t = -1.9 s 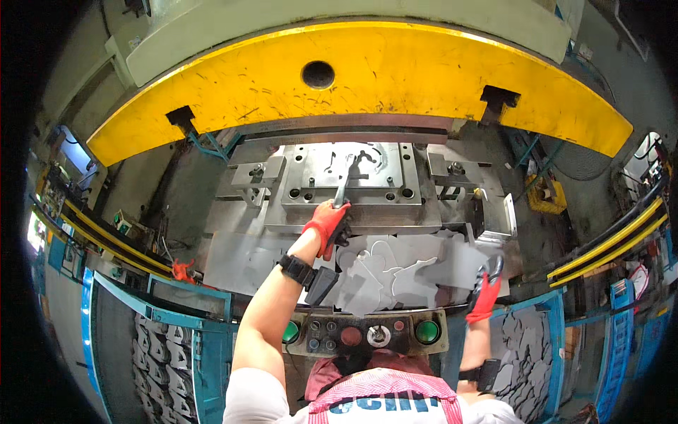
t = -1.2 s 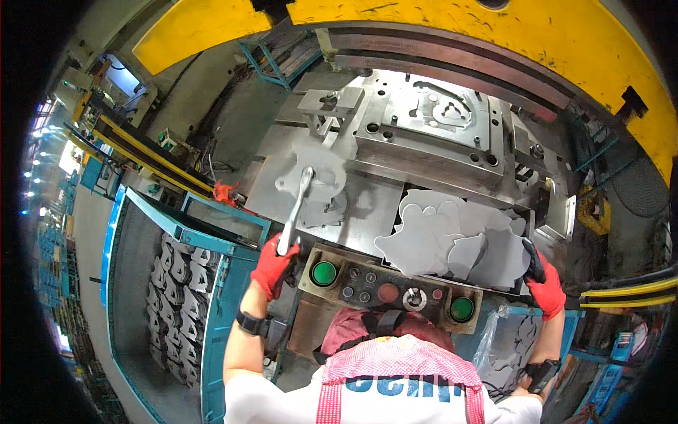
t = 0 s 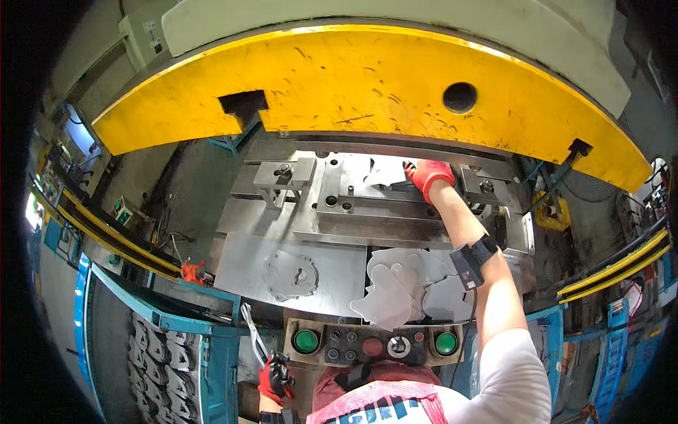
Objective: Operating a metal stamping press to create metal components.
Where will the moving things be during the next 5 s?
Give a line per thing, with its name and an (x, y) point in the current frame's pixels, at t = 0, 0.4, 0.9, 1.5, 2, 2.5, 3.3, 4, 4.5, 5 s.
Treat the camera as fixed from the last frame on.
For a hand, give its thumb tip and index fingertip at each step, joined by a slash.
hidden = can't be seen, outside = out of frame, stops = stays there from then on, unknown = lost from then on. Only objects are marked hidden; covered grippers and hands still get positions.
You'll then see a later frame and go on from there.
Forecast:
metal tongs: (255, 334) (278, 325) (282, 323) (281, 319) (282, 321) (244, 338) (377, 192) (289, 280) (281, 305) (256, 329)
flat steel plate: (388, 172) (397, 171) (397, 171) (397, 171) (397, 171) (397, 171) (394, 176) (304, 247) (292, 278) (295, 275)
flat steel plate: (447, 299) (447, 299) (447, 299) (447, 299) (447, 299) (443, 296) (454, 280) (466, 279) (445, 241) (389, 173)
left hand: (275, 362)/(285, 365) (292, 338)/(285, 339) (304, 341)/(283, 330) (304, 339)/(285, 329) (301, 334)/(289, 329) (271, 353)/(255, 351) (383, 215)/(377, 221) (296, 317)/(291, 313) (286, 322)/(290, 337) (275, 354)/(285, 360)
right hand: (406, 163)/(419, 152) (520, 262)/(525, 250) (442, 343)/(457, 331) (445, 344)/(461, 334) (472, 333)/(478, 326) (455, 331)/(452, 318) (477, 292)/(479, 285) (494, 283)/(493, 273) (477, 241)/(478, 221) (408, 156)/(418, 144)

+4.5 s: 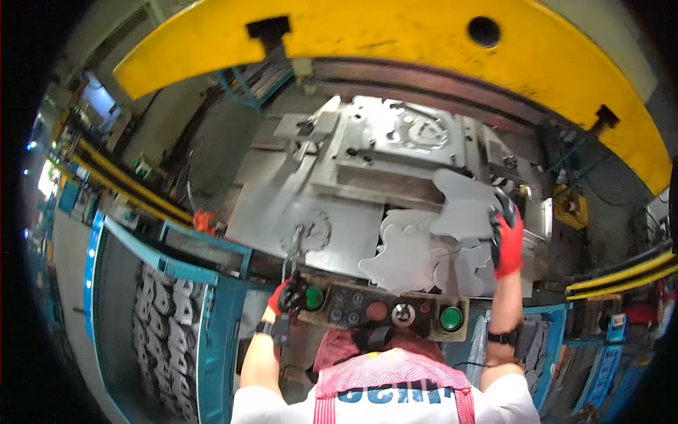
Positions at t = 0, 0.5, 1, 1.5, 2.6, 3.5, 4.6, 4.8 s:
metal tongs: (291, 258) (262, 280) (290, 283) (292, 277) (284, 282) (404, 146) (290, 254) (276, 248)
flat steel plate: (466, 207) (415, 133) (430, 132) (430, 132) (430, 132) (426, 132) (301, 232) (308, 226)
flat steel plate: hidden (460, 272) (460, 272) (460, 272) (460, 272) (485, 247) (459, 177) (431, 133)
left hand: (294, 276)/(296, 291) (278, 308)/(287, 315) (306, 297)/(293, 292) (314, 298)/(295, 290) (301, 295)/(291, 293) (405, 174)/(396, 176) (292, 276)/(293, 286) (281, 273)/(291, 282)
right hand: (498, 214)/(501, 194) (436, 119)/(448, 109) (511, 301)/(519, 297) (451, 319)/(463, 312) (498, 301)/(515, 294) (507, 263)/(511, 256) (496, 193)/(499, 180) (460, 128)/(465, 129)

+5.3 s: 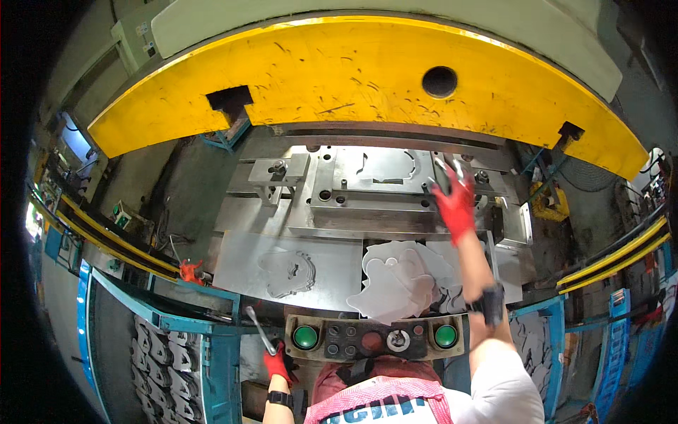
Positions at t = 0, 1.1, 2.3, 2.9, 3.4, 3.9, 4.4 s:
metal tongs: (261, 331) (279, 321) (324, 277) (374, 185) (316, 222) (276, 299) (251, 321)
flat steel plate: (389, 165) (389, 165) (389, 165) (389, 166) (346, 179) (289, 274) (290, 273)
flat steel plate: (380, 295) (380, 295) (384, 298) (438, 276) (447, 274) (443, 229) (384, 166)
left hand: (278, 343)/(279, 344) (306, 338)/(286, 329) (354, 304)/(347, 299) (379, 209)/(369, 208) (321, 260)/(322, 270) (284, 324)/(291, 329) (266, 344)/(276, 350)
right hand: (435, 187)/(447, 166) (444, 336)/(459, 324) (395, 320)/(393, 321) (454, 292)/(452, 285) (462, 285)/(474, 270) (474, 239)/(479, 217) (399, 153)/(411, 142)

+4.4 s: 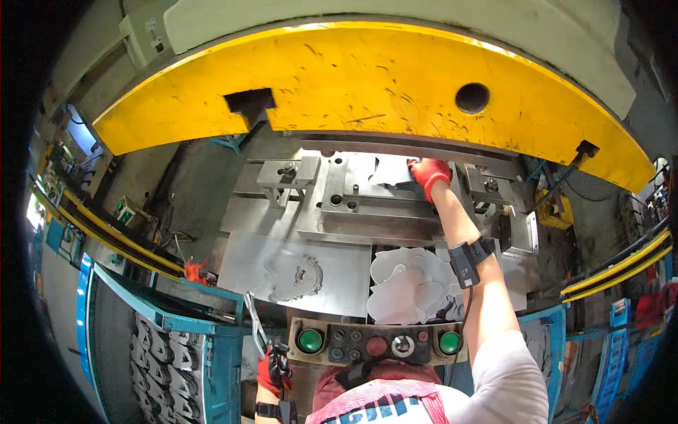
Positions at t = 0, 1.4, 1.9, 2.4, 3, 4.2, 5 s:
metal tongs: (255, 323) (285, 324) (282, 323) (273, 334) (383, 191) (263, 310) (289, 321)
flat steel plate: (394, 171) hidden (405, 172) (405, 172) (405, 174) (297, 273) (297, 273)
flat steel plate: (394, 302) (394, 302) (394, 302) (396, 290) (457, 286) (403, 171) (406, 172)
left hand: (271, 347)/(280, 353) (309, 339)/(293, 333) (301, 337)/(289, 335) (304, 354)/(276, 345) (384, 214)/(376, 218) (271, 336)/(282, 345) (312, 338)/(295, 333)
right hand: (410, 157)/(421, 147) (448, 340)/(460, 333) (505, 315)/(523, 307) (385, 303)/(367, 283) (477, 308)/(478, 294) (425, 147)/(428, 134) (481, 336)/(484, 332)

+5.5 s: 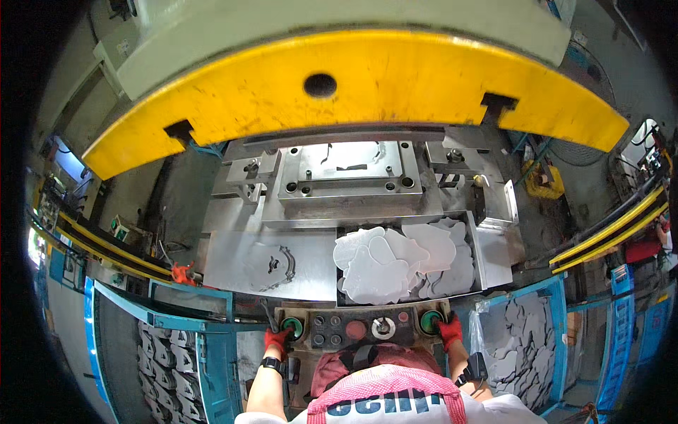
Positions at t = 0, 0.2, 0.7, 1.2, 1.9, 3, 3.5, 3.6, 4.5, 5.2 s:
metal tongs: (270, 317) (267, 318) (269, 313) (259, 329) (324, 196) (260, 293) (235, 316) (242, 320) (271, 316) (263, 321)
flat steel plate: (352, 157) (352, 157) (352, 157) (352, 157) (352, 157) (262, 271) stops
flat steel plate: (373, 281) (373, 281) (373, 281) (372, 277) (423, 250) (404, 191) (351, 154) (355, 155) (351, 151) (351, 151)
left hand: (292, 328)/(281, 326) (290, 330)/(278, 329) (291, 326)/(280, 323) (281, 341)/(270, 338) (327, 227)/(324, 224) (261, 316)/(272, 325) (247, 340)/(261, 346) (257, 335)/(266, 342) (295, 332)/(278, 325) (286, 334)/(270, 329)
right hand: (435, 320)/(449, 312) (433, 320)/(447, 311) (448, 317)/(456, 309) (366, 296)/(338, 286) (447, 251)/(447, 237) (431, 202)/(430, 192) (363, 141)/(377, 124) (365, 150)/(380, 128) (436, 322)/(449, 314) (431, 318)/(440, 310)

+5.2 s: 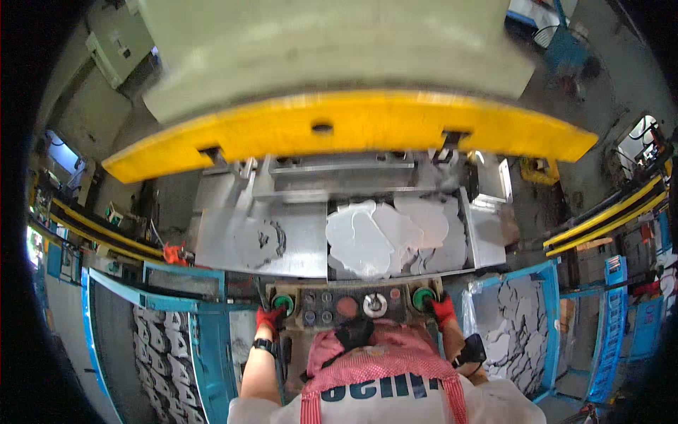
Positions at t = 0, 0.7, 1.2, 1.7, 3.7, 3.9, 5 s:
metal tongs: (261, 294) (249, 306) (333, 141) (267, 176) (267, 290) (267, 290) (249, 301)
flat steel plate: (354, 126) (354, 126) (356, 129) (299, 131) (269, 240) stops
flat steel plate: (362, 253) (367, 247) (367, 249) (390, 233) (354, 127) stops
left hand: (283, 307)/(268, 302) (276, 320)/(254, 313) (337, 166)/(334, 172) (271, 215)/(271, 221) (291, 306)/(275, 299) (289, 305)/(274, 299) (273, 308)/(265, 308)
right hand: (427, 297)/(436, 290) (373, 266)/(396, 236) (385, 273)/(392, 246) (416, 250)/(425, 233) (430, 304)/(443, 294) (430, 303)/(445, 294) (417, 262)/(433, 232)

